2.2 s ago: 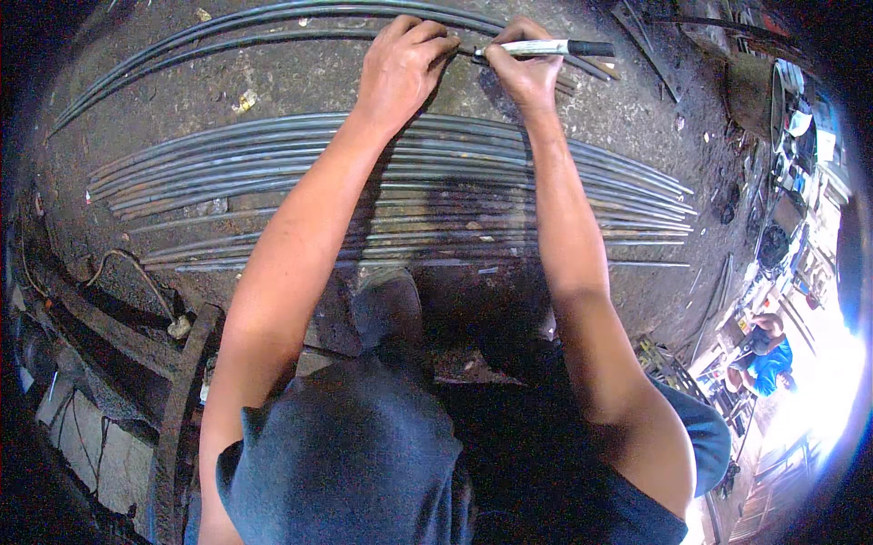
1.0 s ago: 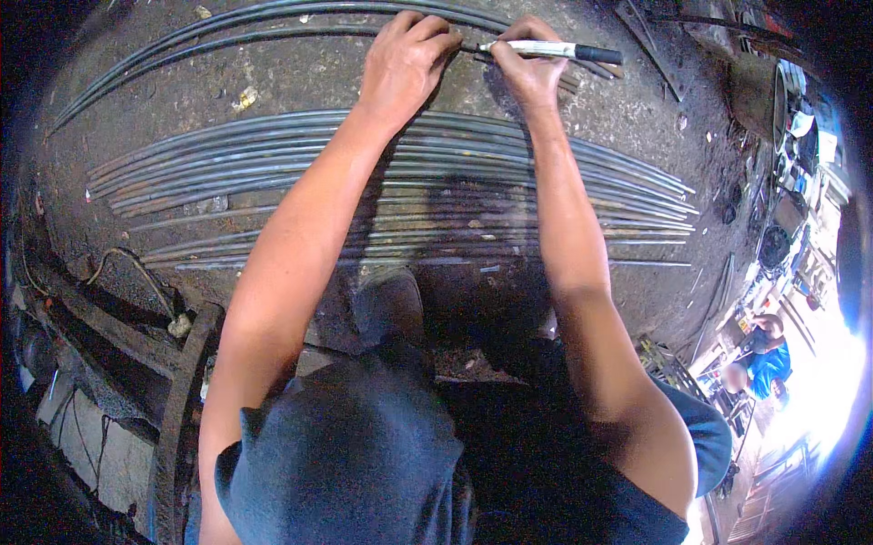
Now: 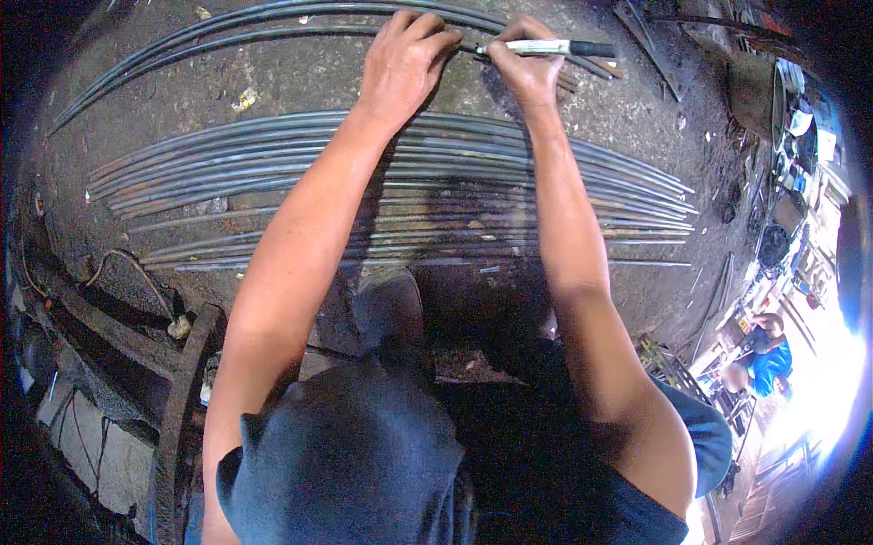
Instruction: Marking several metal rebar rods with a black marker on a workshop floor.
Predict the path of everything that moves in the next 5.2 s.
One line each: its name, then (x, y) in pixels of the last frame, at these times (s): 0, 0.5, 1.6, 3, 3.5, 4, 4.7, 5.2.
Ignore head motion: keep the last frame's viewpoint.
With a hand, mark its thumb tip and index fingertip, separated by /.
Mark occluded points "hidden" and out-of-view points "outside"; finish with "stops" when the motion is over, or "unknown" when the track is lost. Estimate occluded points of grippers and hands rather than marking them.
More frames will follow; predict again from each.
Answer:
white marker with black cap: (548, 48) (497, 71) (393, 41) (422, 101) (523, 82) (491, 174) (533, 98) (565, 93)
short thin metal rod: (482, 57) (473, 54) (292, 49) (286, 92) (298, 80) (310, 184) (313, 71) (306, 67)
long steel rod: (307, 31) (282, 36) (255, 39) outside stops
long steel rod: hidden hidden hidden hidden hidden (411, 182) (405, 69) (409, 60)
left hand: (439, 54)/(458, 33) (438, 53)/(437, 29) (313, 49)/(322, 48) (280, 95)/(272, 86) (283, 91)/(273, 80) (305, 186)/(293, 164) (321, 76)/(316, 59) (309, 76)/(301, 60)
right hand: (491, 42)/(500, 47) (518, 86)/(512, 60) (428, 41)/(421, 28) (429, 111)/(429, 91) (546, 93)/(532, 64) (513, 183)/(505, 161) (558, 107)/(547, 79) (576, 105)/(568, 82)

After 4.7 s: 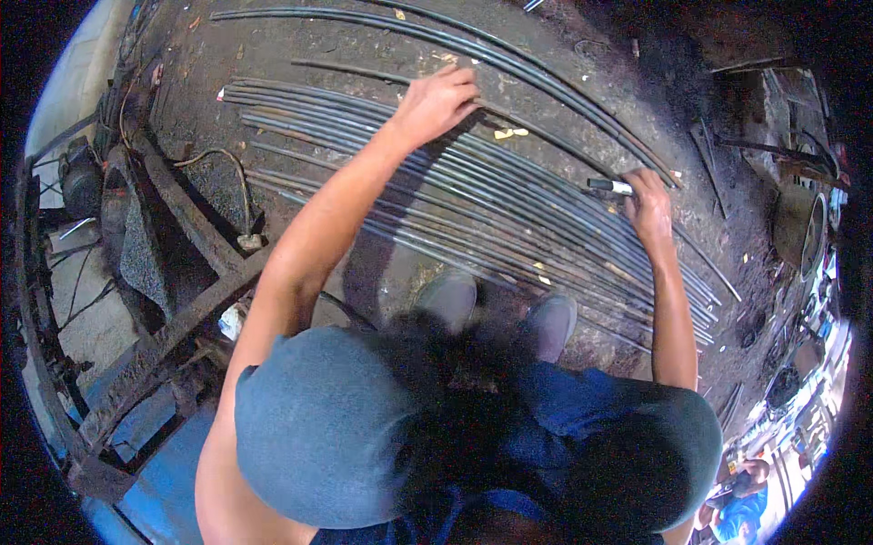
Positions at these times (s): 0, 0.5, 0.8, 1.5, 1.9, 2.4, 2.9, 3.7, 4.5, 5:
white marker with black cap: (614, 187) (639, 192) (646, 195) (703, 224) (643, 139) (477, 110) (438, 89) (559, 68) (528, 78) (524, 82)
short thin metal rod: (471, 101) (465, 96) (474, 101) (493, 120) (441, 95) (425, 108) (414, 83) (432, 82) (414, 79) (412, 79)
long steel rod: (532, 129) (535, 124) (539, 126) (595, 161) (602, 165) (593, 159) (582, 155) (601, 167) (597, 164) (591, 162)
left hand: (474, 107)/(476, 93) (464, 103)/(463, 89) (476, 109)/(476, 94) (480, 120)/(496, 111) (424, 94)/(421, 78) (397, 83)/(388, 74) (405, 77)/(391, 65) (400, 77)/(385, 63) (462, 100)/(465, 86) (461, 99)/(464, 86)
right hand: (631, 200)/(628, 175) (645, 204)/(644, 183) (650, 210)/(651, 190) (695, 229)/(702, 222) (645, 160)/(638, 139) (497, 126)/(494, 107) (462, 101)/(456, 82) (528, 59)/(518, 69) (485, 83)/(494, 84) (483, 88)/(491, 88)

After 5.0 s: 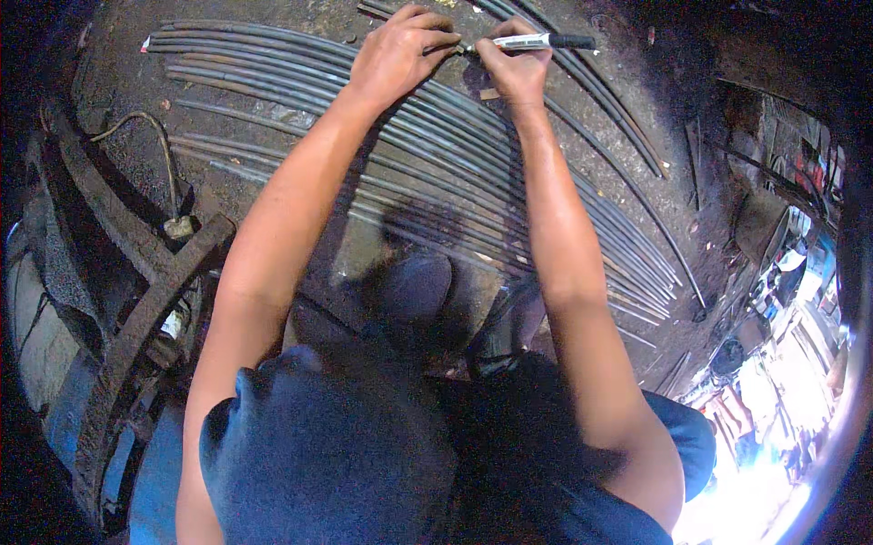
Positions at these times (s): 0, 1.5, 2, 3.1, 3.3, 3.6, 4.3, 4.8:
white marker with black cap: (529, 42) (529, 42) (535, 49) (538, 56) (533, 69) (528, 71) stops

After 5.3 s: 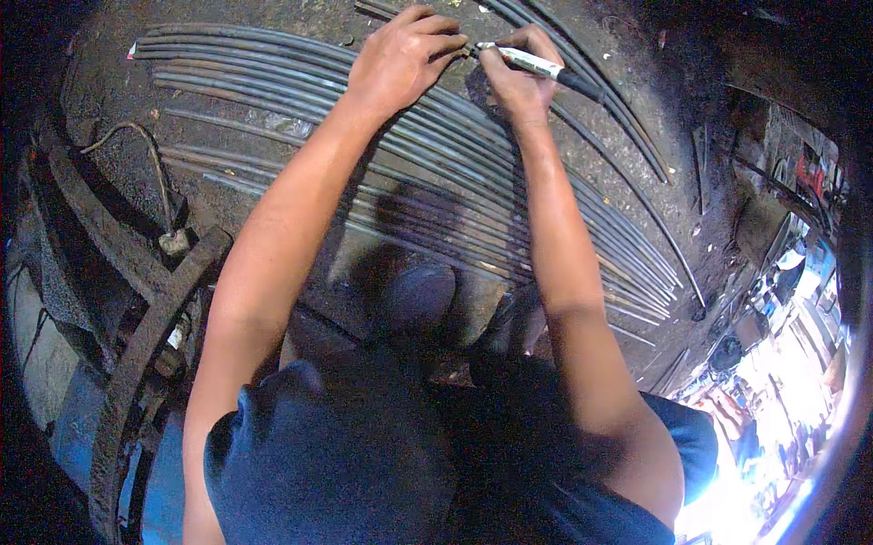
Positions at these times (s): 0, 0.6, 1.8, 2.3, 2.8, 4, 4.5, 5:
white marker with black cap: (540, 68) (546, 54) (532, 91) (493, 104) (493, 100) (561, 123) (490, 47) (561, 112)
short thin metal rod: (387, 20) (387, 21) (404, 40) (399, 41) (399, 38) (401, 34) (337, 52) (438, 72)
long steel rod: (595, 144) (595, 144) (600, 153) (596, 145) (596, 143) (590, 134) (497, 66) (486, 51)
left hand: (448, 54)/(460, 37) (448, 53)/(460, 37) (443, 53)/(443, 40) (442, 53)/(439, 39) (443, 51)/(439, 36) (417, 37)/(406, 23) (360, 52)/(357, 43) (436, 84)/(435, 67)
right hand: (488, 47)/(501, 51) (491, 40)/(501, 44) (499, 63)/(507, 46) (467, 81)/(486, 69) (466, 80)/(485, 70) (545, 98)/(543, 79) (474, 35)/(482, 5) (538, 89)/(547, 71)

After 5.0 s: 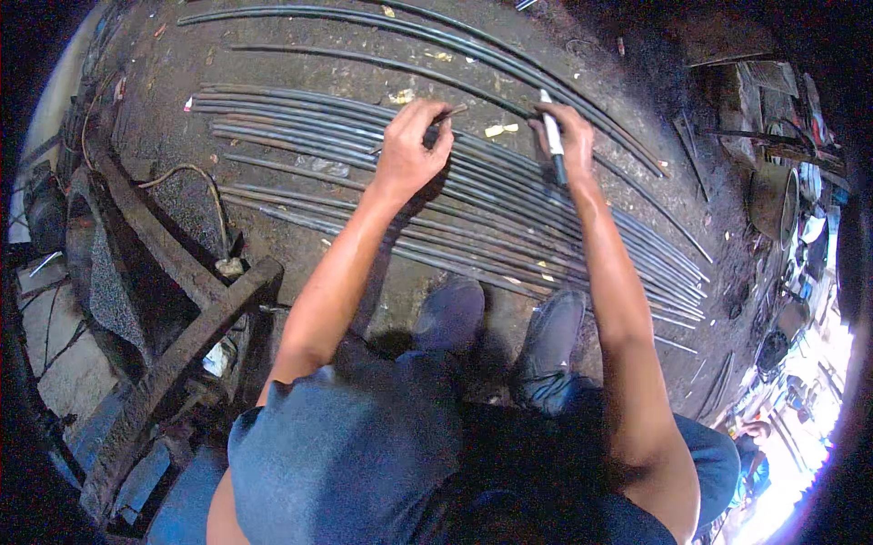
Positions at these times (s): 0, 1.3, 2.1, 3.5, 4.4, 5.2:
white marker with black cap: (554, 136) (686, 231) (653, 209) (658, 218) (660, 206) (655, 214)
short thin metal rod: (445, 114) (669, 194) (585, 142) (631, 184) (627, 171) (629, 185)
long steel rod: (484, 97) (540, 112) (494, 96) (523, 103) (512, 101) (526, 105)
left hand: (445, 124)/(442, 111) (648, 181)/(654, 175) (575, 136)/(579, 131) (609, 171)/(610, 164) (596, 158)/(595, 151) (606, 170)/(607, 162)
right hand: (531, 121)/(535, 104) (662, 209)/(681, 188) (649, 199)/(654, 182) (649, 201)/(667, 192) (649, 192)/(673, 186) (648, 200)/(667, 189)

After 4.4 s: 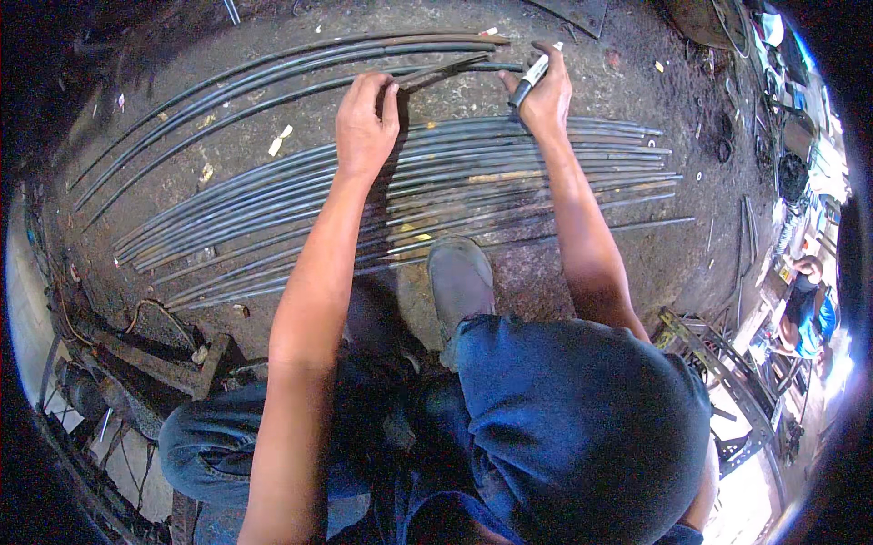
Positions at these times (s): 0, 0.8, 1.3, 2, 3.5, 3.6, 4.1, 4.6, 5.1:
white marker with black cap: (533, 76) (534, 88) (536, 86) (539, 86) (470, 41) stops
short thin metal rod: (442, 71) (470, 79) (470, 78) (470, 74) (430, 76) stops
long steel rod: (289, 97) (293, 95) (287, 96) (282, 99) (266, 105) stops
left hand: (392, 86)/(386, 80) (423, 85)/(417, 77) (424, 84)/(417, 75) (420, 79)/(410, 66) (413, 84)/(405, 67) stops
right hand: (508, 69)/(536, 44) (516, 78)/(531, 52) (516, 79)/(531, 52) (524, 75)/(533, 52) (426, 60)/(435, 56) stops

